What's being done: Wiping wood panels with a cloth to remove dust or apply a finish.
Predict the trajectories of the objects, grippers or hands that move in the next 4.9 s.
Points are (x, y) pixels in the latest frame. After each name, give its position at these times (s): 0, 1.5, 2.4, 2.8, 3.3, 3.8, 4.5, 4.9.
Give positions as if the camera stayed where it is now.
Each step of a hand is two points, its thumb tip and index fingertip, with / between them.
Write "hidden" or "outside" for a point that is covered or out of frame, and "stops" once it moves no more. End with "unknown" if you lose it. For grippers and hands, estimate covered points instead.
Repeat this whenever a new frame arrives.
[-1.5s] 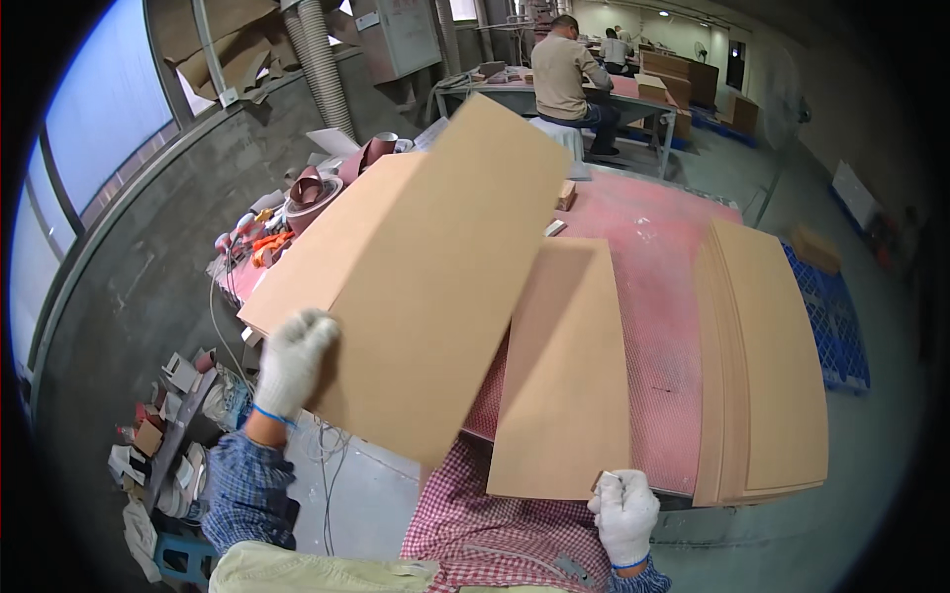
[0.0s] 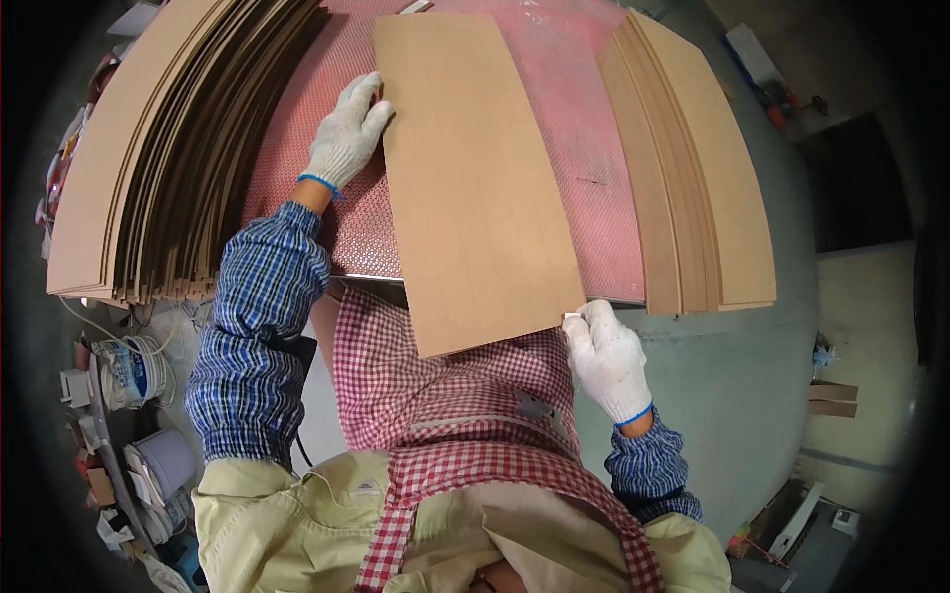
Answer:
small white sanding pad: (572, 317) (508, 27) (581, 351) (566, 345) (508, 114) (479, 25) (529, 184) (560, 364)
left hand: (387, 106)/(374, 77) (414, 119)/(410, 84) (394, 107)/(390, 79) (399, 105)/(393, 78) (401, 115)/(398, 85) (404, 124)/(403, 91) (402, 109)/(398, 80) (399, 106)/(396, 78)
right hand: (570, 319)/(579, 324) (508, 23)/(517, 30) (578, 350)/(590, 353) (565, 342)/(575, 349) (511, 105)/(527, 112) (481, 20)/(490, 29) (533, 175)/(551, 185) (556, 364)/(568, 366)

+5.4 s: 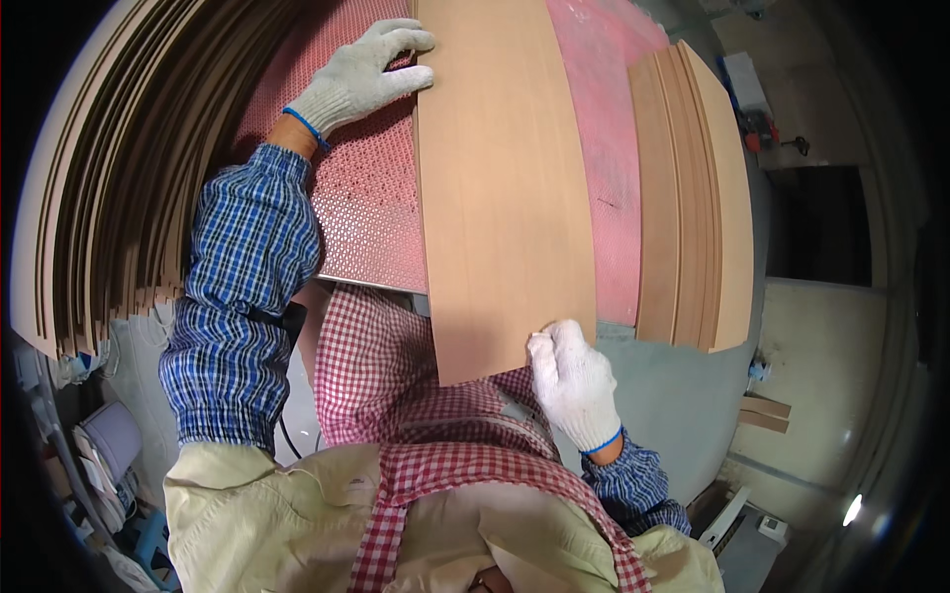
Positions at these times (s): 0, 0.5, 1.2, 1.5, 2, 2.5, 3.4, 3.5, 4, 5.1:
small white sanding pad: (537, 337) (508, 78) (504, 2) (504, 77) (537, 351) (516, 372) (489, 92) (485, 50) outside (508, 377)
left hand: (422, 74)/(423, 41) (422, 89)/(422, 54) (435, 97)/(435, 60) (426, 89)/(427, 54) (427, 77)/(422, 45) (425, 75)/(422, 43) (425, 88)/(424, 54) (426, 96)/(426, 60) (437, 100)/(434, 66) (435, 73)/(424, 38)
right hand: (536, 336)/(547, 339) (508, 70)/(525, 81) outside/(513, 8) (513, 71)/(529, 82) (536, 352)/(548, 356) (512, 377)/(523, 376) (491, 84)/(507, 93) (486, 42)/(498, 56) outside/(488, 2) (506, 380)/(515, 382)

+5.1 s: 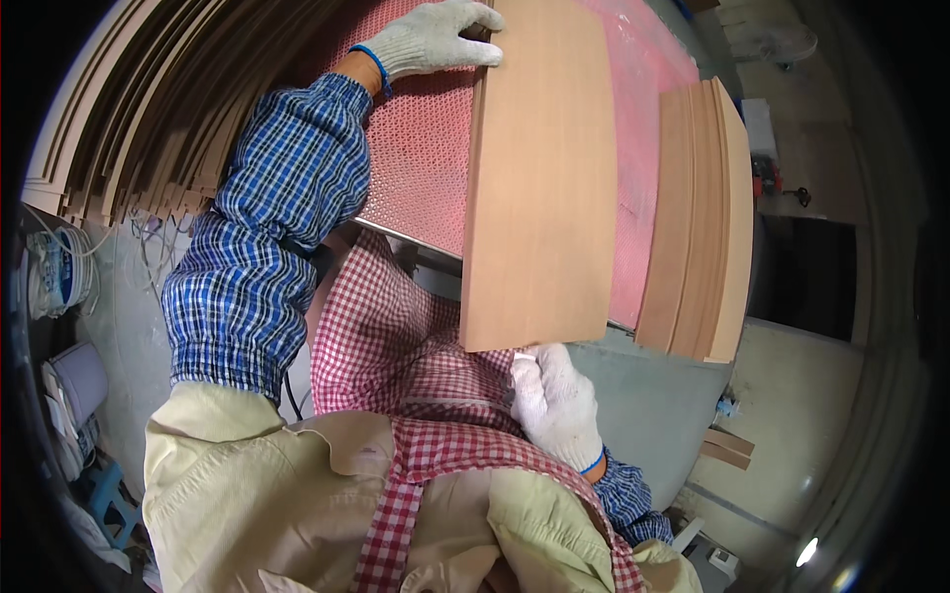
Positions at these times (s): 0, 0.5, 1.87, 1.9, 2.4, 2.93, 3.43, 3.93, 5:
long tan wood veneer panel: (548, 145) (548, 145) (548, 145) (548, 145) (548, 145) (524, 129) (467, 69) hidden hidden
small white sanding pad: (524, 357) (517, 320) (514, 19) (513, 25) (549, 127) (583, 282) (585, 275) (584, 254) hidden
left hand: (501, 56)/(493, 23) (500, 58)/(492, 25) (493, 76)/(488, 46) (490, 74)/(484, 43) (471, 52)/(461, 30) (439, 210)/(425, 219) (302, 85)/(301, 96) unknown
right hand: (524, 360)/(528, 364) (513, 318)/(527, 324) (520, 11)/(525, 25) (520, 21)/(525, 37) (494, 322)/(510, 324) (585, 284)/(589, 293) (594, 275)/(585, 271) (602, 253)/(590, 252) (616, 231)/(605, 231)

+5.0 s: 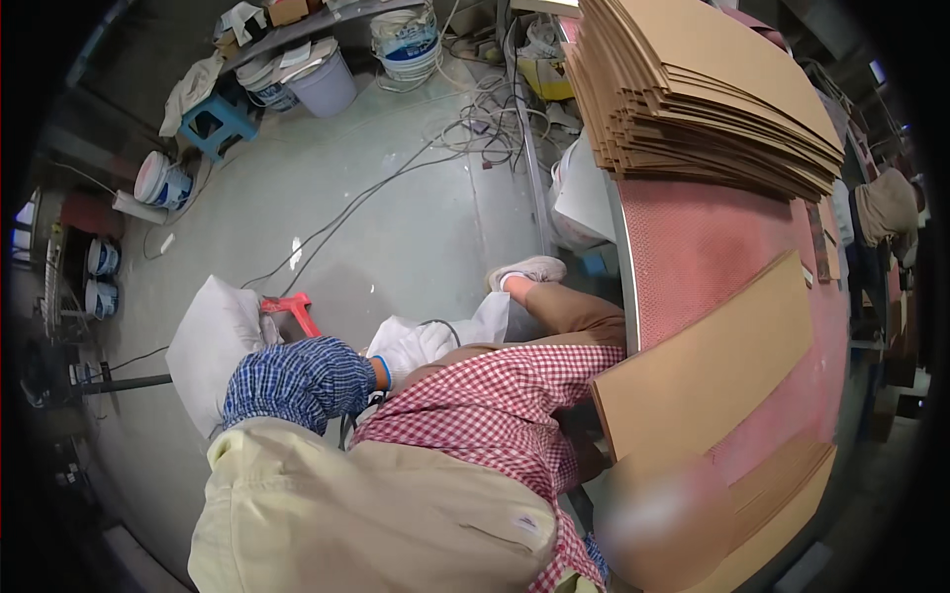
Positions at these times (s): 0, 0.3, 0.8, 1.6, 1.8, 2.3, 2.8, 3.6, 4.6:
small white sanding pad: hidden hidden hidden (671, 465) (666, 464) (672, 471) (629, 489) (617, 488) (777, 382)
left hand: (441, 364)/(448, 348) (453, 328)/(452, 298) (448, 346)/(455, 331) (517, 250)/(515, 243) (566, 298)/(567, 281) (574, 236)/(571, 226) (742, 281)/(751, 250) (743, 291)/(753, 273) (732, 314)/(771, 278)
right hand: (684, 484)/(675, 480) (682, 486)/(676, 482) (682, 485)/(672, 482) (681, 472)/(671, 471) (677, 471)/(668, 470) (683, 486)/(675, 476) (634, 493)/(620, 493) (618, 488)/(612, 501) (782, 381)/(779, 394)

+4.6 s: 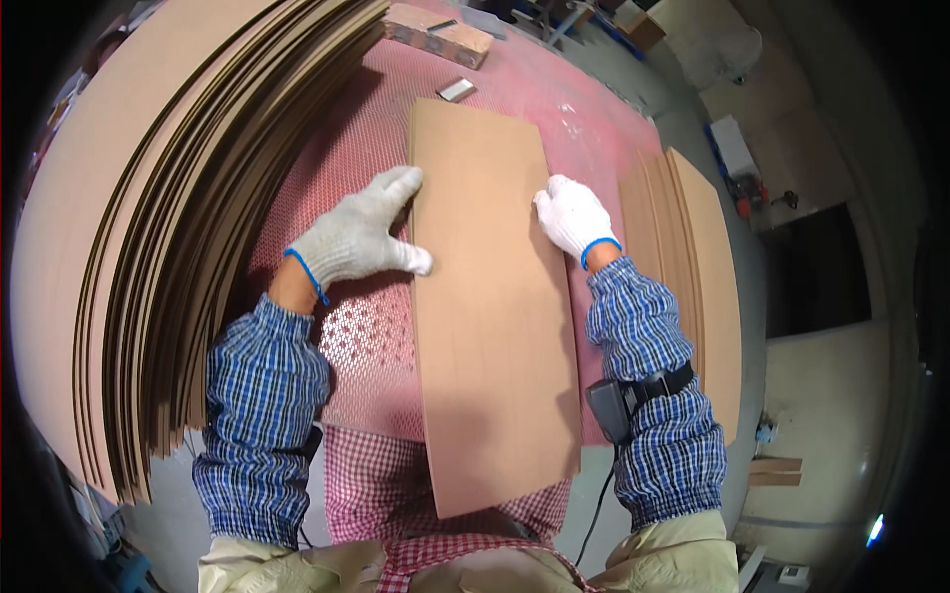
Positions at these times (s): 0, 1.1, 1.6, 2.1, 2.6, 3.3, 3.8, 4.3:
small white sanding pad: (537, 199) (549, 279) (560, 476) (544, 456) (520, 221) (514, 130) (543, 348) (536, 487)
left hand: (424, 265)/(414, 172) (426, 257)/(413, 170) (420, 250)/(404, 167) (415, 245)/(406, 161) (422, 264)/(411, 175) (427, 277)/(417, 186) (430, 250)/(418, 166) (420, 240)/(411, 160)
right hand: (540, 195)/(552, 198) (554, 276)/(566, 281) (560, 478)/(568, 480) (542, 460)/(551, 462) (523, 219)/(534, 226) (515, 126)/(522, 132) (545, 350)/(558, 356) (532, 491)/(539, 491)

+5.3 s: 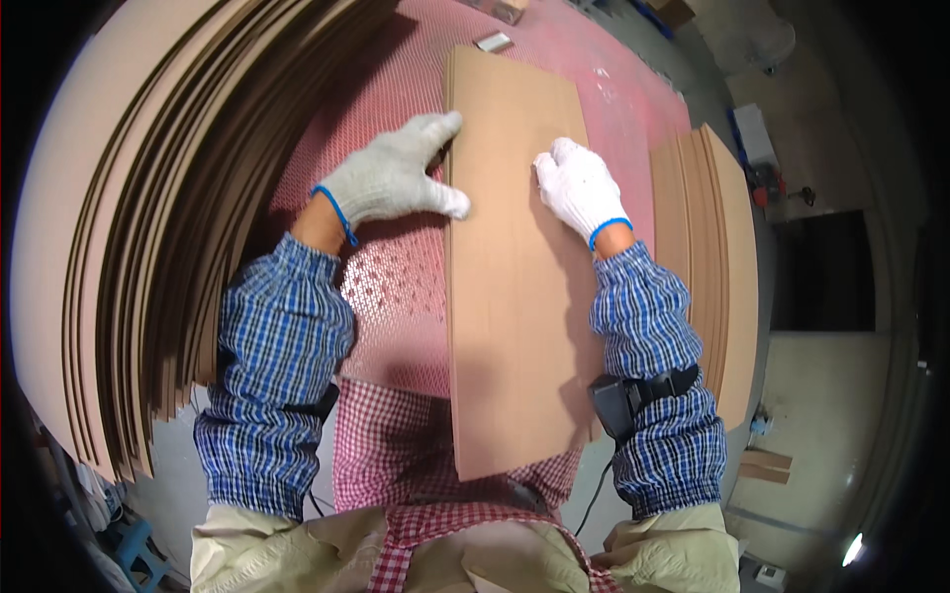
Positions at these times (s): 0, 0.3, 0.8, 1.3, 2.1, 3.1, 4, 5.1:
small white sanding pad: (539, 160) (540, 87) (541, 99) (555, 373) (530, 461) (525, 187) (519, 78) (515, 465)
left hand: (457, 205)/(452, 117) (468, 217)/(457, 126) (470, 213)/(457, 125) (461, 192)/(455, 109) (463, 191)/(455, 108) (466, 209)/(462, 123) (472, 220)/(459, 134) (465, 185)/(459, 108)
right hand: (542, 156)/(553, 165) (540, 86)/(545, 97) (545, 98)/(549, 111) (554, 376)/(566, 382) (525, 466)/(534, 464) (528, 182)/(542, 187) (520, 76)/(529, 83) (512, 470)/(524, 463)

